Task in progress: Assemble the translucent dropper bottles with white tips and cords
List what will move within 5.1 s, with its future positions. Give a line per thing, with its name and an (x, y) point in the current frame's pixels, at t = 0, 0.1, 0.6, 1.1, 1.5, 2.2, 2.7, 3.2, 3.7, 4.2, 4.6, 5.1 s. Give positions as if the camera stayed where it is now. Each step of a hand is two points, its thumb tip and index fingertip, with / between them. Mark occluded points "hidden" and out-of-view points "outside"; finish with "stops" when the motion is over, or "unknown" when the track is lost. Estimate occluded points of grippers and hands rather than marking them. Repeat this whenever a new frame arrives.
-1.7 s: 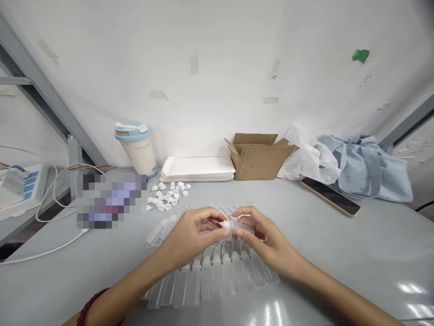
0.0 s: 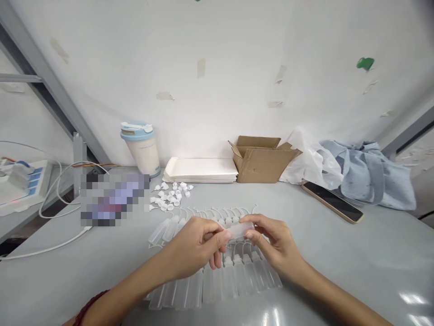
translucent dropper bottle with cord: (238, 231) (238, 231) (236, 229) (240, 233) (238, 217) (242, 199) stops
translucent dropper bottle with cord: hidden hidden hidden hidden hidden (261, 228) (261, 228) (261, 216) (265, 203) (264, 204) (264, 204) (259, 204)
white dropper tip: (224, 235) (223, 235) (226, 231) (225, 233) (223, 217) (233, 194) stops
white dropper tip: hidden hidden hidden hidden hidden (182, 190) (189, 188) (200, 198) (204, 203) stops
left hand: (231, 235)/(226, 255) (231, 237)/(226, 257) (229, 236)/(228, 239) (230, 235)/(224, 249) (214, 218)/(213, 219) (184, 190)/(188, 189) (191, 187)/(192, 186) (201, 195)/(202, 195) (206, 201)/(207, 202) (207, 202)/(208, 202) stops
right hand: (245, 231)/(239, 229) (246, 229)/(239, 231) (243, 219)/(243, 234) (244, 237)/(239, 228) (244, 219)/(240, 214) (256, 204)/(258, 206) (260, 222)/(267, 232) (257, 210)/(264, 219) (260, 196)/(264, 201) (260, 199)/(264, 201) (262, 201)/(262, 201) (257, 205)/(262, 211)

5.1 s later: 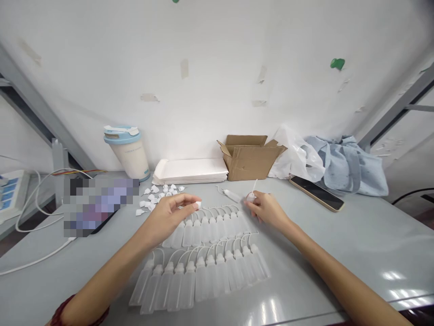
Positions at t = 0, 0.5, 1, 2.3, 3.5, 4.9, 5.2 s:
translucent dropper bottle with cord: (250, 201) (226, 224) (226, 223) (223, 223) (222, 227) (227, 228) (222, 223)
white dropper tip: (198, 205) (211, 214) (213, 217) (213, 222) (216, 225) (219, 227) (215, 221)
left hand: (200, 204)/(201, 205) (210, 212)/(216, 209) (211, 219)/(218, 221) (216, 225)/(219, 228) (216, 225)/(211, 242) (221, 231)/(215, 245) (217, 225)/(212, 240)
right hand: (248, 202)/(253, 208) (221, 228)/(225, 228) (220, 231)/(224, 224) (225, 216)/(227, 238) (224, 223)/(231, 241) (225, 217)/(241, 237) (223, 219)/(226, 236)

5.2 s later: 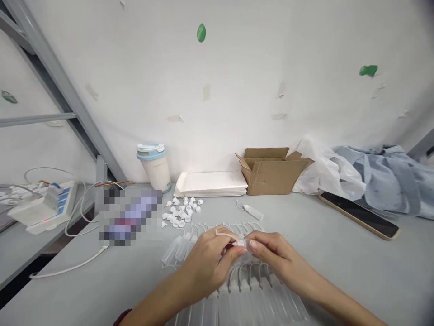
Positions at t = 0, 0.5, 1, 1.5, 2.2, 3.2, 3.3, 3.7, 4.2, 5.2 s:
translucent dropper bottle with cord: (248, 245) (255, 213) (254, 214) (253, 208) stops
translucent dropper bottle with cord: hidden (266, 246) (266, 246) (266, 246) (274, 244) (253, 251) stops
white dropper tip: (239, 243) (244, 209) (244, 215) (245, 208) stops
white dropper tip: hidden (200, 205) (199, 202) (198, 214) (213, 214) (240, 246) (240, 247) (239, 243) (240, 247) (239, 247)
left hand: (241, 246)/(236, 263) (200, 211)/(205, 209) (194, 214)/(203, 217) (198, 214)/(203, 213) (213, 217)/(216, 212) (240, 248)/(245, 248) (240, 250)/(246, 252) (239, 246)/(243, 248) (239, 249)/(247, 250) (242, 244)/(237, 270)
right hand: (247, 240)/(250, 259) (262, 214)/(258, 219) (257, 215)/(255, 217) (266, 224)/(267, 229) (264, 240)/(277, 236) (251, 254)/(252, 247) (252, 253)/(252, 248) (253, 253)/(250, 244) (252, 252)/(247, 245) (253, 254)/(246, 246)

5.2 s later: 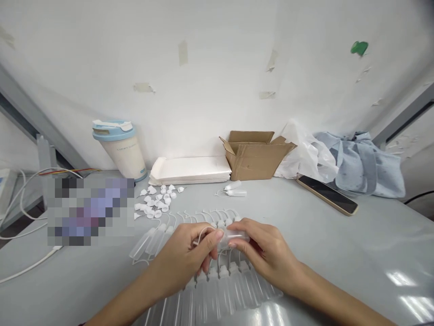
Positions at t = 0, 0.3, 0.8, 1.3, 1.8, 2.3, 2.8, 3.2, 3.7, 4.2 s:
translucent dropper bottle with cord: (234, 235) (230, 233) (225, 232) (227, 226) (219, 226) (219, 229) (218, 230) (221, 221) (239, 198) (238, 192)
white dropper tip: (220, 235) (220, 232) (212, 232) (213, 228) (209, 227) (208, 230) (209, 231) (212, 223) (230, 199) (231, 194)
left hand: (222, 232)/(217, 257) (224, 235)/(226, 244) (221, 234)/(209, 261) (219, 229)/(211, 251) (215, 230)/(209, 245) (216, 231)/(211, 250) (213, 227)/(208, 247) (213, 224)/(212, 230) (176, 199)/(184, 198) (173, 198)/(184, 198)
right hand: (234, 240)/(227, 233) (234, 225)/(230, 238) (235, 222)/(229, 238) (225, 229)/(222, 229) (224, 217)/(224, 234) (223, 219)/(227, 235) (221, 221)/(225, 238) (224, 212)/(239, 230) (239, 198)/(237, 194) (243, 195)/(239, 191)

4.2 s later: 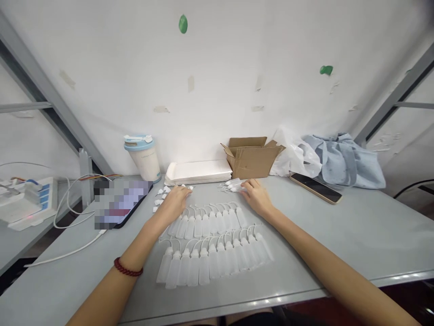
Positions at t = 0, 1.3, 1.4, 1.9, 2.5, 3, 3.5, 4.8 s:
translucent dropper bottle with cord: (265, 247) (267, 246) (265, 244) (252, 190) (229, 216) (231, 215) (233, 219) (234, 221)
white dropper tip: (190, 188) (196, 191) (200, 195) (219, 207) (217, 205) (220, 208) (222, 213) (223, 217)
left hand: (185, 194)/(194, 194) (197, 193)/(198, 186) (201, 194)/(202, 187) (220, 208)/(219, 200) (218, 204)/(219, 201) (221, 206)/(211, 204) (221, 211)/(208, 213) (226, 212)/(226, 221)
right hand: (243, 190)/(240, 187) (266, 248)/(287, 250) (266, 246)/(287, 249) (250, 197)/(260, 206) (231, 212)/(227, 229) (232, 206)/(229, 209) (231, 204)/(235, 213) (231, 203)/(234, 213)

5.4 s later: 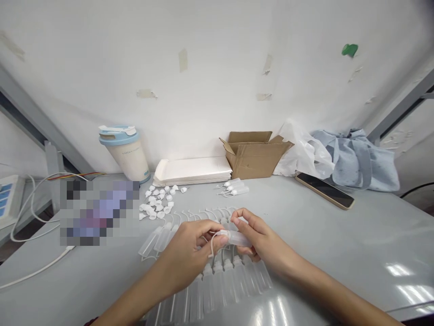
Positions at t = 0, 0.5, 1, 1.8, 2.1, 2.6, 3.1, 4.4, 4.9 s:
translucent dropper bottle with cord: (235, 238) (236, 242) (233, 225) (230, 230) (230, 225) (231, 231) (235, 215) (241, 200) (242, 202)
white dropper tip: (221, 234) (223, 240) (218, 225) (219, 229) (220, 224) (221, 232) (226, 216) (233, 200) (233, 200)
white dropper tip: hidden hidden hidden hidden hidden hidden hidden (174, 201) (189, 203)
left hand: (226, 236)/(231, 236) (228, 242)/(231, 247) (222, 229)/(223, 228) (220, 229)/(222, 240) (222, 228)/(225, 230) (225, 232)/(217, 252) (208, 219)/(207, 224) (175, 202)/(176, 199) (187, 204)/(190, 201)
right hand: (232, 216)/(235, 226) (232, 217)/(234, 228) (231, 228)/(230, 228) (233, 223)/(241, 241) (234, 219)/(243, 240) (235, 220)/(233, 233) (240, 204)/(246, 219) (248, 204)/(240, 207) (244, 224)/(251, 228)

